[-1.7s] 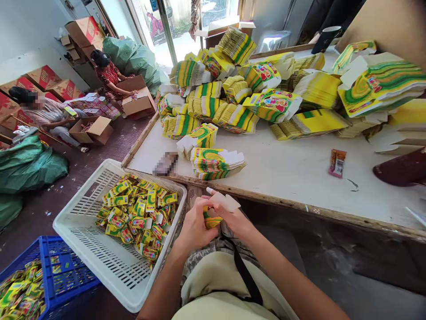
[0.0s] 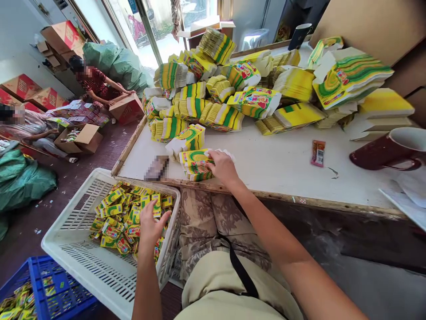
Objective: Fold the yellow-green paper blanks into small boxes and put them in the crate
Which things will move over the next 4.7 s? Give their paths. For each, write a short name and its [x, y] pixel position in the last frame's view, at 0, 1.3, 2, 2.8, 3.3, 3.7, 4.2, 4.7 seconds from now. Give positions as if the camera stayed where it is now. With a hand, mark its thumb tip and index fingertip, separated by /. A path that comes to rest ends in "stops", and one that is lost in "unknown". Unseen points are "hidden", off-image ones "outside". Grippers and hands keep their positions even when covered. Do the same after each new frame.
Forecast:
yellow-green paper box: [198, 158] [178, 193] [204, 208] [193, 206] [181, 200] hidden hidden hidden
yellow-green paper box: hidden hidden hidden hidden hidden [197, 154] [192, 157] [178, 195]
left hand: [167, 210]/[158, 200] [176, 194]/[174, 191] [204, 216]/[197, 194] [197, 212]/[188, 198] [183, 207]/[173, 193] [176, 208]/[169, 196] [194, 202]/[189, 187] [171, 201]/[176, 192]
right hand: [207, 162]/[205, 154] [189, 202]/[192, 196] [201, 202]/[205, 179] [200, 215]/[192, 201] [192, 205]/[194, 180] [209, 162]/[208, 152] [204, 168]/[201, 156] [185, 210]/[185, 196]

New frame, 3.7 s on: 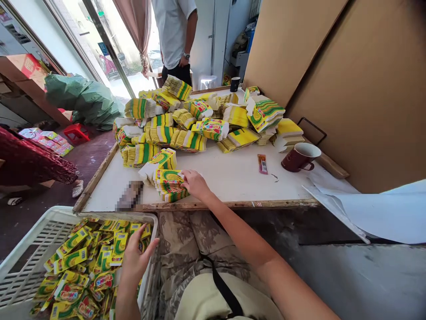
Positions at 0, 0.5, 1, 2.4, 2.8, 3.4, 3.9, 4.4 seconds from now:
yellow-green paper box: [170, 177] [166, 180] [153, 221] [174, 238] [173, 232] [151, 234] hidden hidden
left hand: [154, 237]/[145, 225] [171, 226]/[165, 210] [146, 229]/[152, 219] [181, 242]/[171, 224] [177, 243]/[171, 225] [158, 240]/[149, 226] [134, 244]/[118, 234] [170, 232]/[165, 218]
right hand: [183, 183]/[180, 173] [178, 189]/[174, 178] [161, 236]/[161, 221] [177, 238]/[163, 229] [180, 234]/[172, 233] [158, 238]/[151, 223] [174, 184]/[173, 177] [174, 189]/[172, 180]

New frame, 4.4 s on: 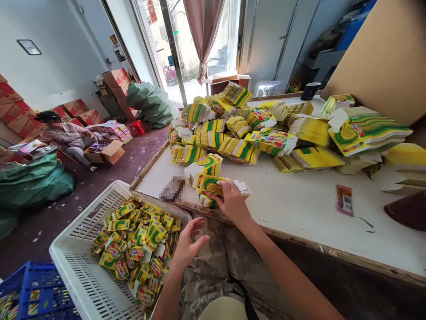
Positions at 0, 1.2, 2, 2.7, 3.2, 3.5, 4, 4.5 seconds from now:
yellow-green paper box: [212, 186] [185, 229] [212, 234] [211, 235] [216, 241] [200, 231] [156, 245] hidden
yellow-green paper box: hidden hidden hidden hidden hidden hidden [212, 184] [204, 200]
left hand: [207, 236]/[203, 220] [176, 220]/[189, 219] [222, 253]/[212, 220] [215, 245]/[208, 222] [218, 255]/[214, 231] [201, 243]/[195, 223] [196, 239]/[191, 224] [205, 223]/[201, 208]
right hand: [217, 194]/[216, 185] [198, 249]/[199, 231] [221, 236]/[221, 220] [216, 239]/[203, 228] [221, 251]/[216, 246] [215, 229]/[214, 206] [224, 192]/[219, 183] [219, 212]/[215, 196]

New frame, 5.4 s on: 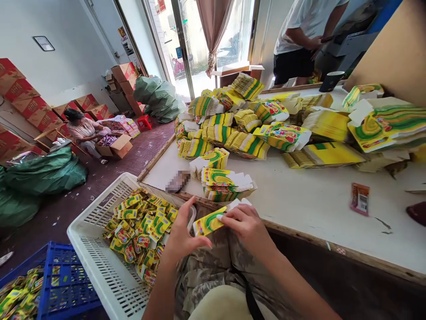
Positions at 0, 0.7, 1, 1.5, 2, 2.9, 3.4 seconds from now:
yellow-green paper box: [213, 221] [222, 229] [213, 230] [217, 228] [213, 223] stops
left hand: [214, 242]/[198, 200] [222, 240]/[219, 216] [221, 245]/[217, 218] [220, 241]/[214, 219] [219, 238]/[208, 214] [202, 213]/[199, 209] [203, 214]/[204, 214]

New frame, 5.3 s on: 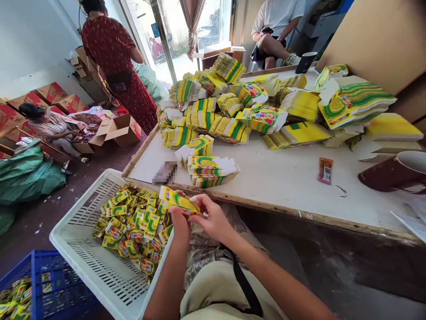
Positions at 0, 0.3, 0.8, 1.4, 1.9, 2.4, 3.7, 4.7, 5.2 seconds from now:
yellow-green paper box: [180, 202] [192, 206] [205, 211] [206, 220] [201, 210] [206, 210] hidden hidden hidden
yellow-green paper box: hidden hidden hidden hidden hidden hidden [191, 202] [207, 214] [199, 214]
right hand: [188, 217]/[191, 205] [204, 201]/[206, 205] [208, 209]/[210, 187] [205, 218]/[193, 208] [207, 217]/[200, 212] [202, 219]/[204, 198] [199, 209]/[200, 208] [204, 215]/[199, 195] [206, 216]/[196, 207]

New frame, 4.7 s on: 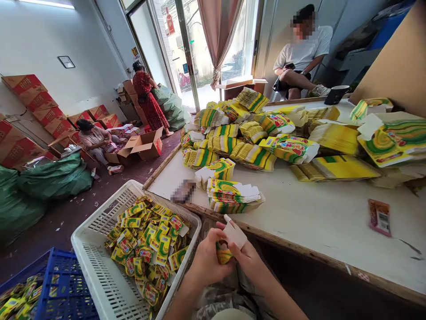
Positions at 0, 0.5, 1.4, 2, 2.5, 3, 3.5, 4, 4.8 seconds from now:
yellow-green paper box: [228, 244] [218, 241] [197, 233] hidden hidden hidden hidden hidden hidden
yellow-green paper box: hidden hidden hidden [223, 191] [221, 191] [209, 223] [226, 236] [225, 240] [217, 238]
left hand: [229, 263]/[226, 239] [219, 256]/[216, 235] [198, 246]/[194, 225] [206, 246]/[202, 230] [222, 231]/[216, 213] unknown
right hand: [224, 244]/[220, 220] [225, 246]/[214, 233] [224, 218]/[223, 200] [234, 198]/[231, 194] [230, 205]/[232, 196] [215, 242]/[216, 232] [234, 241]/[227, 244] [229, 233]/[223, 221] [226, 241]/[217, 235]

